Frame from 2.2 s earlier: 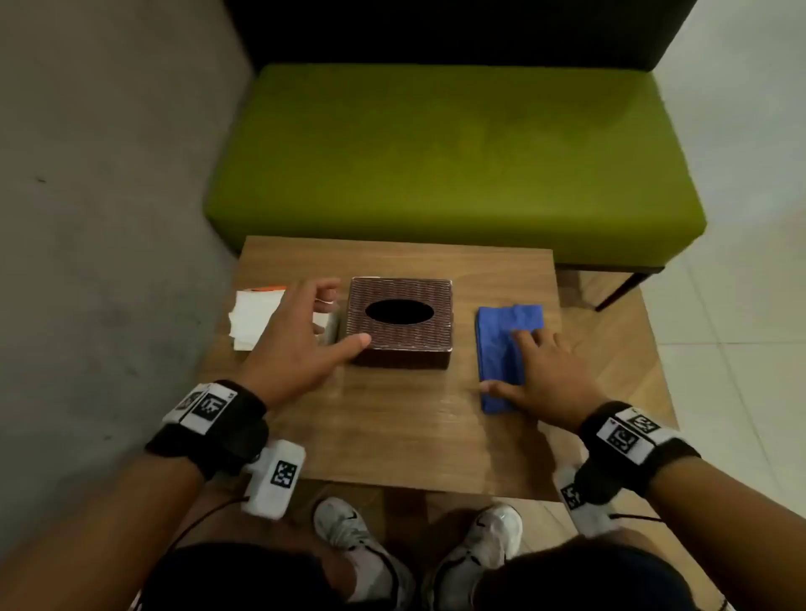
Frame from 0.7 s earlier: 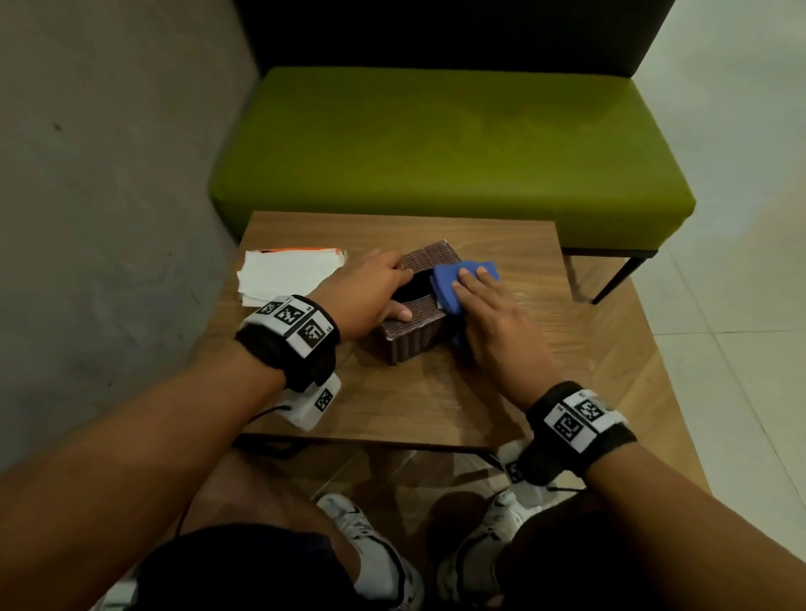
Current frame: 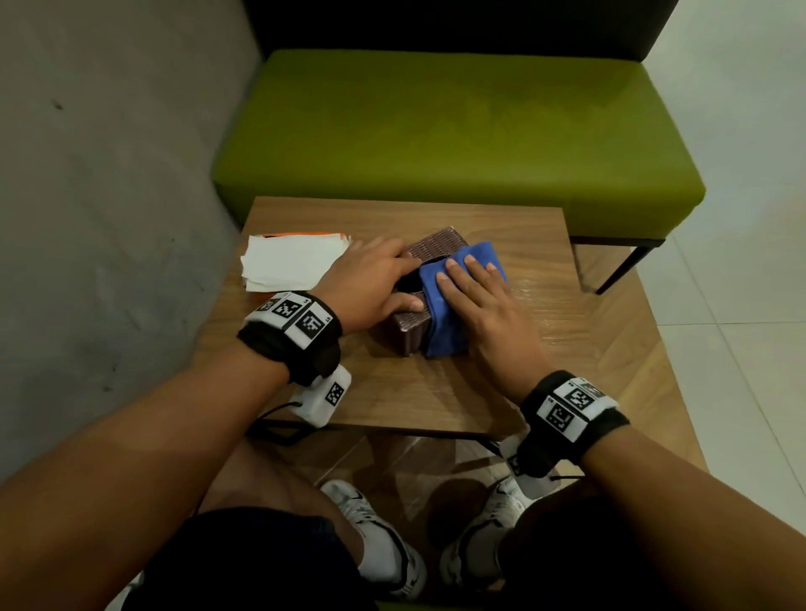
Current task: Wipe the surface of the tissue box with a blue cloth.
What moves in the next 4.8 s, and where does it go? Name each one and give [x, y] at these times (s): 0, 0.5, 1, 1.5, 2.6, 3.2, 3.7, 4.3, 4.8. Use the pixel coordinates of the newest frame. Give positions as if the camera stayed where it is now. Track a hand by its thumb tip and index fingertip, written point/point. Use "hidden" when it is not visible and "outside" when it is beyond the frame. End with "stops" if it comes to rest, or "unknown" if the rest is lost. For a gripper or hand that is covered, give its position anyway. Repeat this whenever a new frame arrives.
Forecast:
brown woven tissue box: [426, 285] [421, 282] [432, 277] [435, 280] [467, 289] [475, 296] [472, 298] [472, 300] [479, 301]
blue cloth: [458, 295] [464, 288] [435, 297] [421, 316] [491, 316] [500, 321] [514, 318] [505, 338] [492, 338]
left hand: [424, 304]/[421, 261] [422, 350]/[375, 268] [419, 340]/[378, 270] [424, 340]/[378, 275] [442, 359]/[435, 243] [453, 361]/[427, 246] [459, 368]/[426, 252] [475, 374]/[428, 264] [478, 374]/[425, 262]
right hand: [471, 312]/[447, 272] [474, 310]/[449, 271] [448, 339]/[413, 301] [436, 364]/[401, 330] [514, 344]/[481, 321] [527, 358]/[490, 324] [505, 363]/[488, 326] [516, 354]/[507, 314] [500, 370]/[494, 342]

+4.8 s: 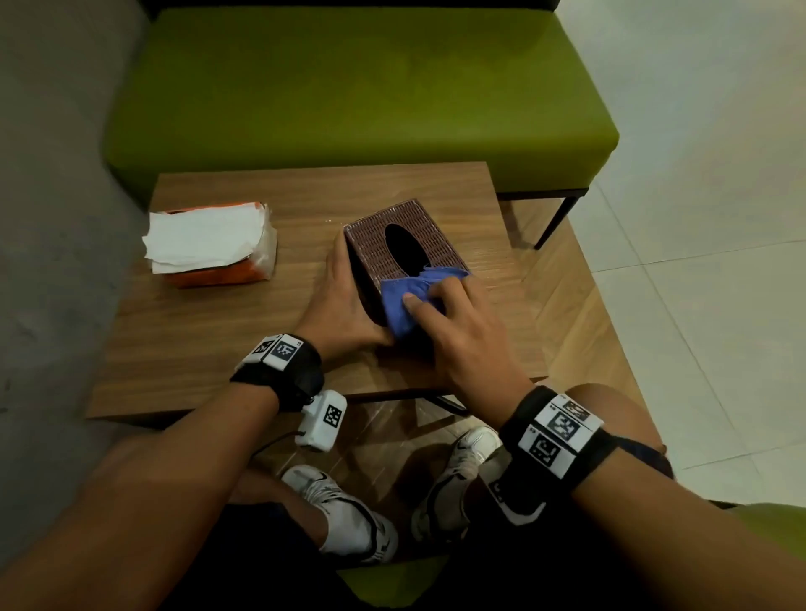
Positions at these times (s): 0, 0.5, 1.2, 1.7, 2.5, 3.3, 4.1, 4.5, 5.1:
blue cloth: [418, 296] [457, 292] [463, 281] [447, 288] [445, 271] [451, 264] [395, 294] [380, 293] [449, 263]
left hand: [410, 334]/[346, 227] [415, 333]/[342, 230] [413, 333]/[343, 229] [414, 333]/[340, 231] [370, 302]/[348, 277] [374, 324]/[356, 233] [383, 330]/[350, 244] [389, 315]/[353, 246] [399, 322]/[354, 246]
right hand: [429, 326]/[421, 299] [467, 291]/[471, 266] [476, 292]/[473, 264] [466, 302]/[457, 268] [465, 277]/[443, 258] [467, 271]/[447, 253] [406, 331]/[394, 296] [396, 332]/[377, 294] [465, 287]/[449, 253]

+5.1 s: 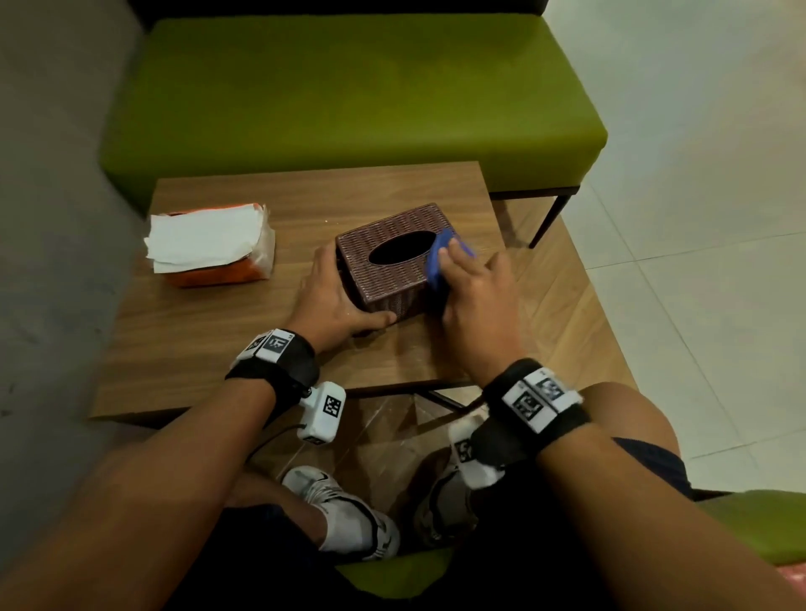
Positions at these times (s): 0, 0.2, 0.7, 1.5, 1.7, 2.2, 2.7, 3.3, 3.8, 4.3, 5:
brown woven tissue box: [401, 258] [402, 257] [401, 255] [405, 262] [403, 262] [402, 263] [402, 257] [399, 257] [396, 278] [399, 271] [403, 278]
blue cloth: [442, 258] [390, 303] [439, 277] [428, 276] [434, 287] [432, 275] [400, 294] [421, 284] [384, 296] [383, 293] [389, 278]
left hand: [394, 317]/[350, 244] [389, 314]/[348, 245] [400, 316]/[344, 248] [387, 316]/[361, 296] [384, 318]/[348, 241] [392, 319]/[363, 212] [399, 318]/[354, 218] [403, 324]/[346, 212] [401, 351]/[349, 232] [406, 334]/[356, 229] [405, 339]/[371, 228]
right hand: [458, 281]/[442, 248] [414, 313]/[391, 279] [458, 286]/[434, 254] [457, 281]/[430, 261] [456, 285]/[430, 271] [455, 281]/[429, 263] [411, 329]/[394, 294] [433, 306]/[417, 286] [387, 289]/[369, 263] [391, 276]/[377, 268] [403, 262]/[383, 261]

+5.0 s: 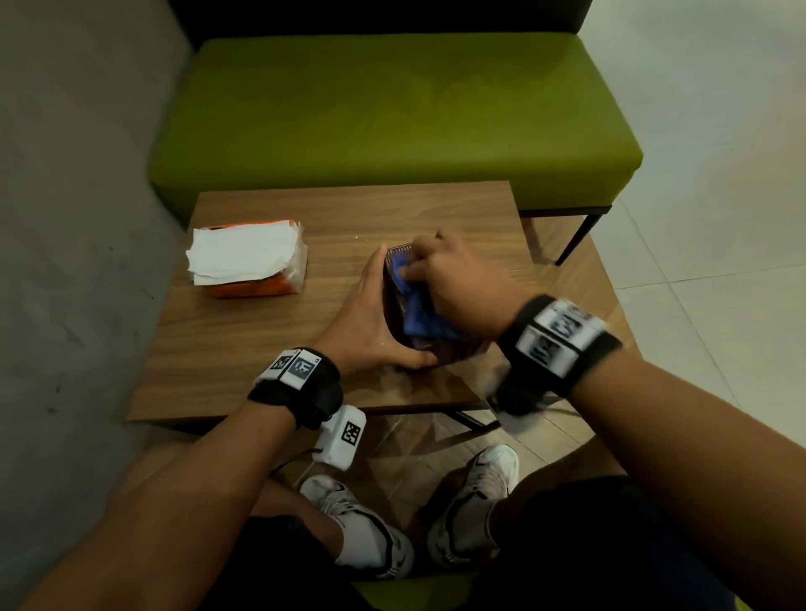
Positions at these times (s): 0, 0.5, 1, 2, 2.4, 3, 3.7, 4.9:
brown woven tissue box: [432, 300] [428, 297] [429, 301] [409, 290] [418, 287] stops
blue cloth: [418, 300] [452, 324] [456, 304] [422, 321] [403, 324] [458, 280] [465, 298] [386, 326]
left hand: [431, 361]/[402, 250] [416, 360]/[380, 243] [422, 359]/[397, 262] [415, 358]/[348, 263] [409, 350]/[365, 271] stops
right hand: [433, 285]/[413, 282] [462, 309]/[443, 297] [474, 294]/[452, 282] [440, 335]/[426, 314] [422, 346]/[405, 319] [469, 301]/[458, 291] [484, 306]/[472, 297] [394, 330]/[388, 325]

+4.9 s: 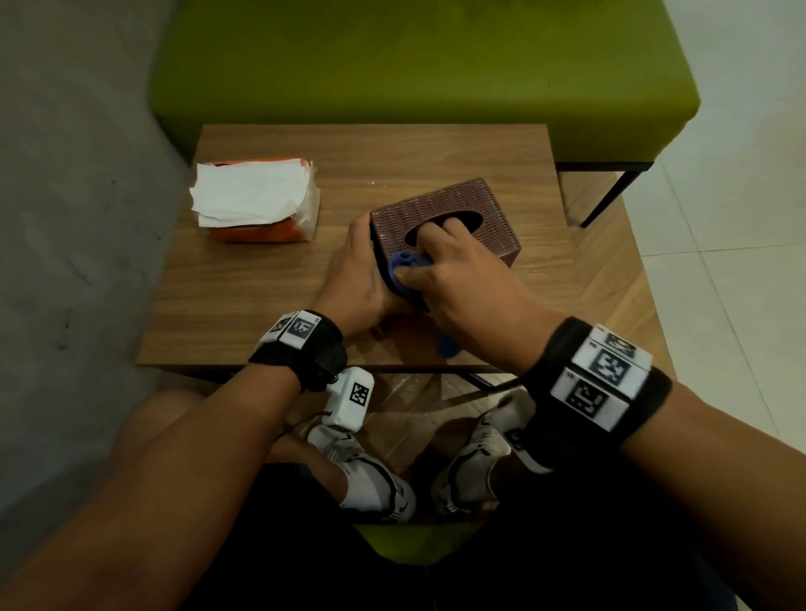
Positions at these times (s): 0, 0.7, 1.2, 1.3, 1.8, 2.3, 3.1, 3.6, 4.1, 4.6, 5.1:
brown woven tissue box: [443, 237] [444, 241] [438, 245] [434, 251] [436, 252] [438, 252] [422, 248] [423, 244] [432, 244] [433, 247] [444, 241]
blue cloth: [408, 277] [396, 254] [409, 259] [455, 232] [474, 243] [469, 249] [473, 294] [465, 300] [483, 264] [457, 326] [458, 287]
left hand: [432, 300]/[384, 216] [433, 300]/[384, 221] [430, 305]/[390, 224] [427, 310]/[383, 223] [423, 310]/[387, 223] [415, 306]/[398, 212] [401, 293]/[357, 199] [445, 322]/[353, 204] [442, 316]/[384, 201] [436, 322]/[374, 194] [397, 292]/[371, 208]
right hand: [417, 282]/[408, 277] [403, 232]/[389, 224] [410, 225]/[399, 227] [458, 197]/[445, 201] [484, 209]/[485, 203] [482, 219]/[482, 210] [494, 261]/[480, 259] [476, 267]/[469, 266] [480, 272]/[474, 269] [461, 294]/[453, 290] [464, 284]/[456, 279]

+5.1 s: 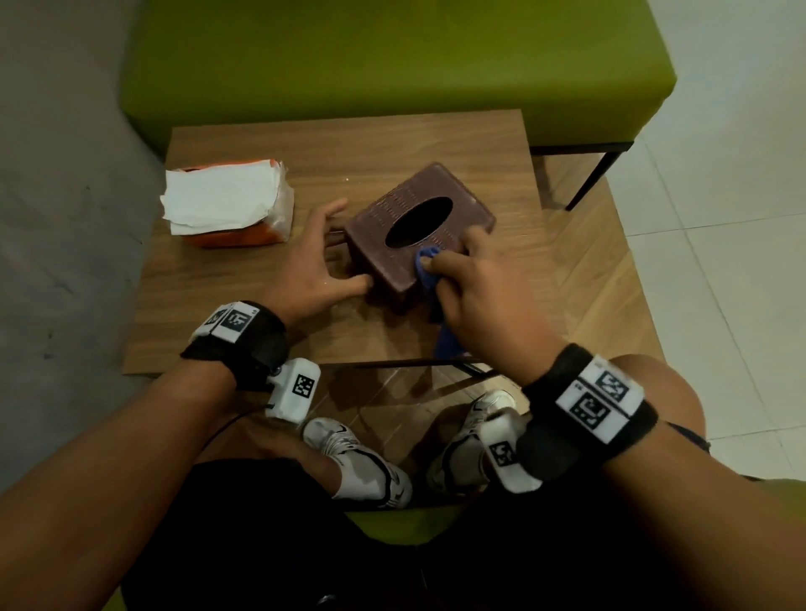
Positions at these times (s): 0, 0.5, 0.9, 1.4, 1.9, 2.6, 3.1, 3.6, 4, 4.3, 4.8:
blue cloth: [432, 277] [475, 257] [439, 258] [434, 309] [385, 292] [459, 258] [453, 194] [442, 240] [490, 213] [500, 288] [440, 254]
left hand: [375, 285]/[346, 202] [408, 303]/[363, 218] [409, 301]/[365, 217] [405, 304]/[363, 221] [400, 283]/[367, 217] [409, 299]/[366, 217] [414, 298]/[365, 214] [413, 297]/[363, 215] [416, 291]/[361, 212] [416, 287]/[361, 212] [402, 241]/[376, 214]
right hand: [437, 274]/[430, 270] [482, 243]/[475, 246] [446, 261]/[442, 264] [442, 269]/[436, 266] [376, 257]/[372, 257] [462, 220]/[447, 215] [484, 208]/[470, 200] [459, 254]/[438, 242] [505, 207]/[486, 201] [515, 263]/[495, 249] [452, 251]/[441, 224]

